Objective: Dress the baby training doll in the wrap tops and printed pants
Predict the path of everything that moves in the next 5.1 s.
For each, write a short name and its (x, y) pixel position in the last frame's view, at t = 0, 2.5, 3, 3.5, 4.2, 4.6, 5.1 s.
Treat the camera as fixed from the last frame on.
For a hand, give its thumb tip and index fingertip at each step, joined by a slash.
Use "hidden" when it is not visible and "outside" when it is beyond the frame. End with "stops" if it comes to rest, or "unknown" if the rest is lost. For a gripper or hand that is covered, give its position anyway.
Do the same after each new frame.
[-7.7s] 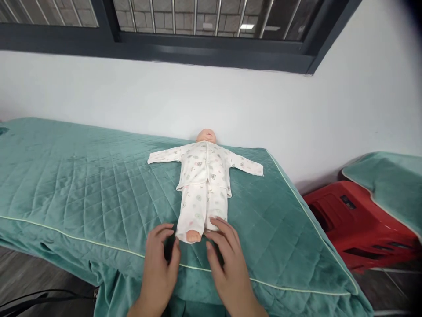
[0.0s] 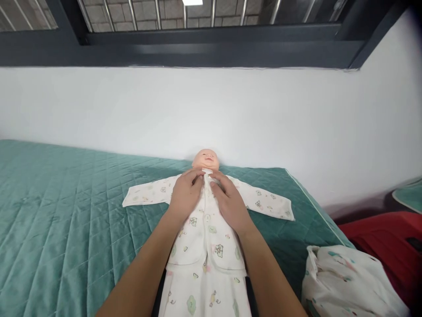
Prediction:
left hand: (200, 177)/(209, 174) (136, 155)/(136, 114) (202, 196)/(209, 188) (208, 190)/(210, 186) (210, 193)/(206, 198) (206, 212)/(209, 216) (204, 221)/(207, 218)
right hand: (213, 181)/(208, 175) (275, 178)/(281, 138) (215, 199)/(211, 190) (215, 200)/(210, 192) (215, 200)/(212, 192) (211, 213)/(211, 187) (208, 216)/(209, 186)

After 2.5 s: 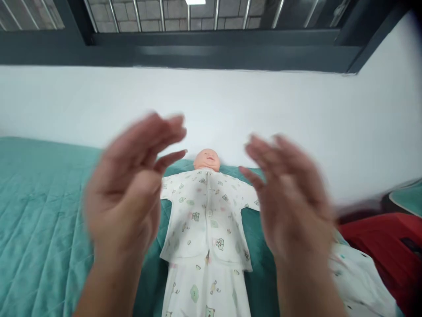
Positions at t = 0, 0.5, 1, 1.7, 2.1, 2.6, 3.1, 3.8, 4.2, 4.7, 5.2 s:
white printed baby top: (208, 216) (207, 220) (204, 219) (206, 223) (204, 226) (204, 225) (202, 224) (227, 214) (237, 220) (242, 230) (245, 227)
left hand: (150, 155)/(149, 119) (203, 194)/(210, 187) (208, 189)/(211, 186) (211, 192)/(207, 197) (207, 210)/(209, 214) (205, 218)/(207, 215) (203, 208)/(196, 210) (165, 184)/(163, 180) (179, 186)/(179, 177) (163, 183)/(168, 175) (157, 184)/(162, 177)
right hand: (272, 178)/(278, 141) (216, 198)/(212, 189) (215, 199)/(211, 191) (215, 198)/(213, 191) (211, 211)/(211, 187) (208, 214)/(210, 185) (215, 202)/(214, 188) (234, 187)/(236, 192) (228, 194)/(231, 186) (233, 186)/(229, 178) (238, 190)/(232, 176)

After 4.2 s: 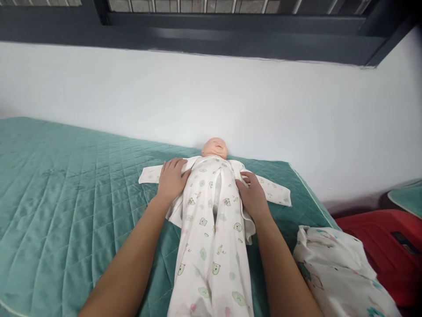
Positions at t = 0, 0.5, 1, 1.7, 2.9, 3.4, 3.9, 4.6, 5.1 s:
white printed baby top: (243, 203) (246, 211) (249, 209) (251, 203) (252, 203) (180, 198) (179, 196) (182, 193) (183, 194)
baby training doll: (213, 207) (213, 207) (213, 207) (213, 207) (213, 207) (213, 204) (213, 204) (221, 204) (224, 206)
left hand: (190, 170)/(189, 162) (174, 166)/(179, 160) (168, 168)/(172, 162) (169, 167)/(174, 162) (176, 165)/(176, 162) (172, 164)/(173, 161) (170, 165)/(172, 161) (162, 171)/(170, 165) (166, 172)/(171, 163)
right hand: (236, 179)/(239, 173) (241, 173)/(237, 166) (245, 177)/(239, 165) unknown

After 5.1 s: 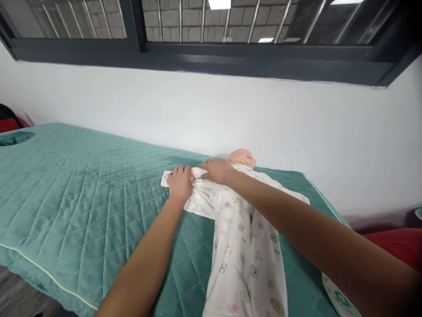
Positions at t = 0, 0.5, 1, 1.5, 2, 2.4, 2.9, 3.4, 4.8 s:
white printed baby top: (202, 198) (200, 197) (199, 198) (269, 208) (271, 213) (266, 211) (264, 212) (262, 210) (266, 208)
baby training doll: (243, 211) (241, 209) (241, 209) (241, 209) (232, 191) (225, 184) (220, 184) (221, 182) (235, 197)
left hand: (187, 177)/(191, 169) (189, 174)/(191, 167) (189, 175)/(190, 166) (237, 179)/(245, 176) (268, 191)/(265, 186) (263, 187)/(262, 182) (263, 194)/(264, 188) (261, 185)/(261, 181) (224, 175)/(219, 168)
right hand: (202, 175)/(199, 169) (209, 170)/(207, 166) (260, 180)/(253, 172) (274, 184)/(267, 181) (273, 184)/(267, 185) (277, 186)/(271, 186) (275, 187)/(270, 188) (280, 190)/(271, 185) (288, 184)/(285, 181)

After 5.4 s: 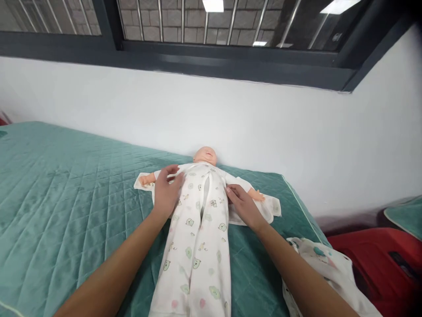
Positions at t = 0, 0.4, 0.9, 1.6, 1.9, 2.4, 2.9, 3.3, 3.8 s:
left hand: (183, 172)/(178, 167) (178, 186)/(171, 167) (177, 183)/(172, 167) (176, 182)/(170, 170) (175, 182)/(169, 171) (170, 177)/(166, 168) (172, 187)/(170, 171) (176, 187)/(174, 172) (176, 186)/(174, 173)
right hand: (227, 188)/(224, 190) (225, 190)/(222, 188) (224, 190)/(221, 188) (224, 190)/(221, 189) (224, 190)/(221, 188) (227, 183)/(225, 184) (169, 200)/(170, 198) (174, 198)/(173, 198) (177, 197)/(175, 198)

